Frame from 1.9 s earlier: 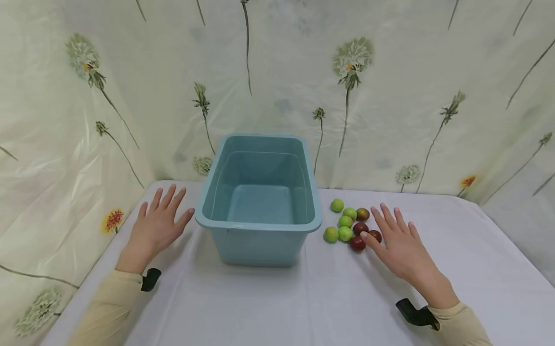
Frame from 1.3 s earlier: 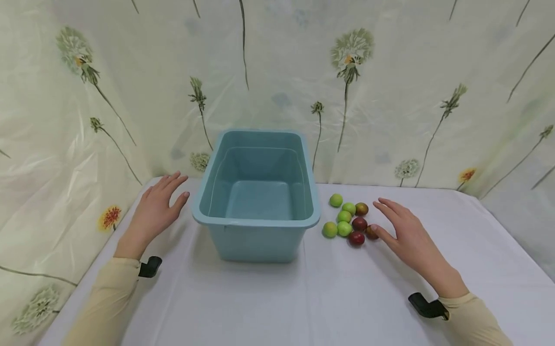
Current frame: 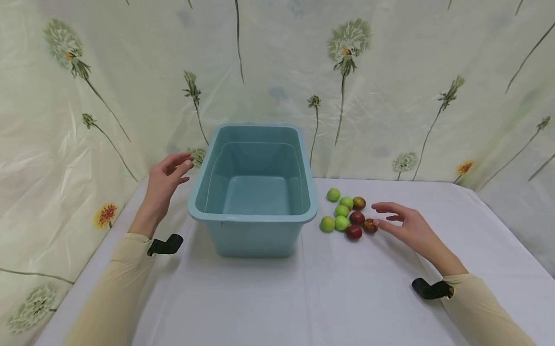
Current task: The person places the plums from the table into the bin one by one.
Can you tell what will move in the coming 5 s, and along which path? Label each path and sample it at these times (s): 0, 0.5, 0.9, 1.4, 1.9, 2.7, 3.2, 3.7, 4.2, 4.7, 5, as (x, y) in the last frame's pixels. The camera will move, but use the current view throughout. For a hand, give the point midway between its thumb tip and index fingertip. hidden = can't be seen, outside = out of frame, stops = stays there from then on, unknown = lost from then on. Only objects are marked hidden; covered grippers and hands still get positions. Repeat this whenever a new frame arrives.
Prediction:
red plum: (370, 226) (370, 226) (370, 226) (370, 226) (371, 226) (371, 223) (365, 214) (354, 205) (347, 190) (340, 177) (338, 171)
left hand: (206, 158) (213, 155) (217, 154) (221, 155) stops
right hand: (380, 213) (377, 216) (378, 218) (375, 220) (375, 223) (376, 221) (372, 212) (362, 202) (356, 188) (350, 177) (348, 172)

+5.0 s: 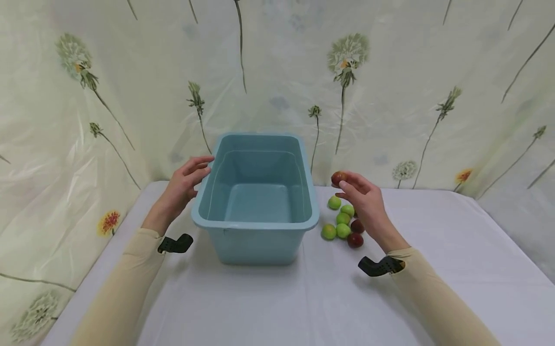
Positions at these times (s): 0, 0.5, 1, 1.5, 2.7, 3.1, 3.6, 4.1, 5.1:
red plum: (338, 179) (335, 168) (325, 157) (307, 145) (266, 164) (269, 220) stops
right hand: (348, 179) (345, 166) (335, 156) (318, 145) (277, 166) (277, 168) (289, 162) (316, 155) (348, 174)

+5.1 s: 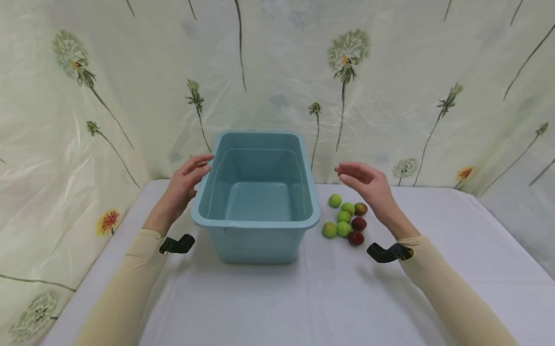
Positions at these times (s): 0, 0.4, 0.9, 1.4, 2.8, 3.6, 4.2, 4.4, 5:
red and yellow plum: (360, 209) (360, 209) (360, 209) (360, 209) (360, 203) (354, 189) (345, 179) (342, 174) (334, 162)
right hand: (349, 172) (360, 178) (369, 187) (370, 198) (367, 201) (362, 188) (353, 179) (351, 175) (343, 160)

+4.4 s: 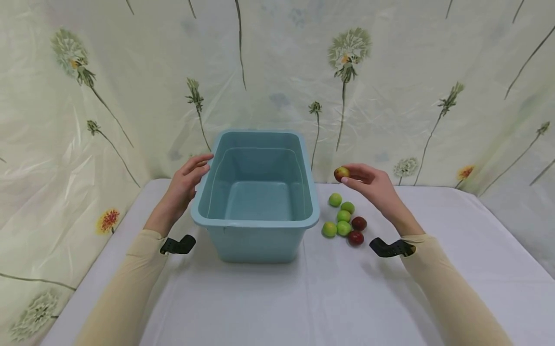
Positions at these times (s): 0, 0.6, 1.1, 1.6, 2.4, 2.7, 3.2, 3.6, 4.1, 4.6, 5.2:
red and yellow plum: (342, 174) (334, 162) (319, 154) (299, 147) (269, 147) (262, 153) (260, 159) (268, 204) stops
right hand: (351, 174) (343, 160) (330, 153) (311, 146) (283, 147) (275, 153) (274, 160) (276, 160) (282, 156) (301, 153) (321, 158)

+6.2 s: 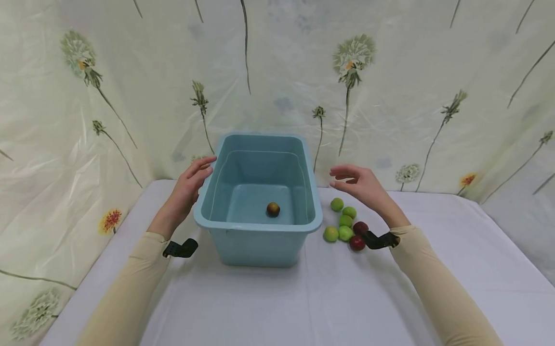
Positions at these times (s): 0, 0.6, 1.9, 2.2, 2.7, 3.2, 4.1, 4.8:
green plum: (336, 205) (336, 205) (337, 204) (337, 204) (338, 203) (335, 199) (327, 194) (327, 181)
right hand: (340, 177) (345, 188) (345, 201) (345, 202) (345, 201) (343, 198) (336, 192) (336, 180)

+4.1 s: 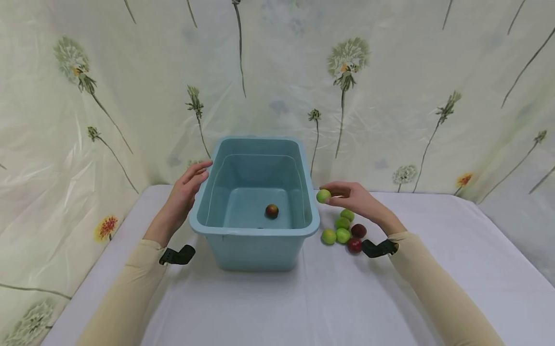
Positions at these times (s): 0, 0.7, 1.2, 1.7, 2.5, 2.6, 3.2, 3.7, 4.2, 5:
green plum: (323, 196) (323, 183) (324, 173) (324, 157) (298, 152) (294, 152) (275, 159) (266, 168) (264, 192) hidden
right hand: (333, 194) (333, 182) (333, 172) (334, 157) (309, 151) (306, 152) (286, 159) (275, 169) (274, 172) (287, 163)

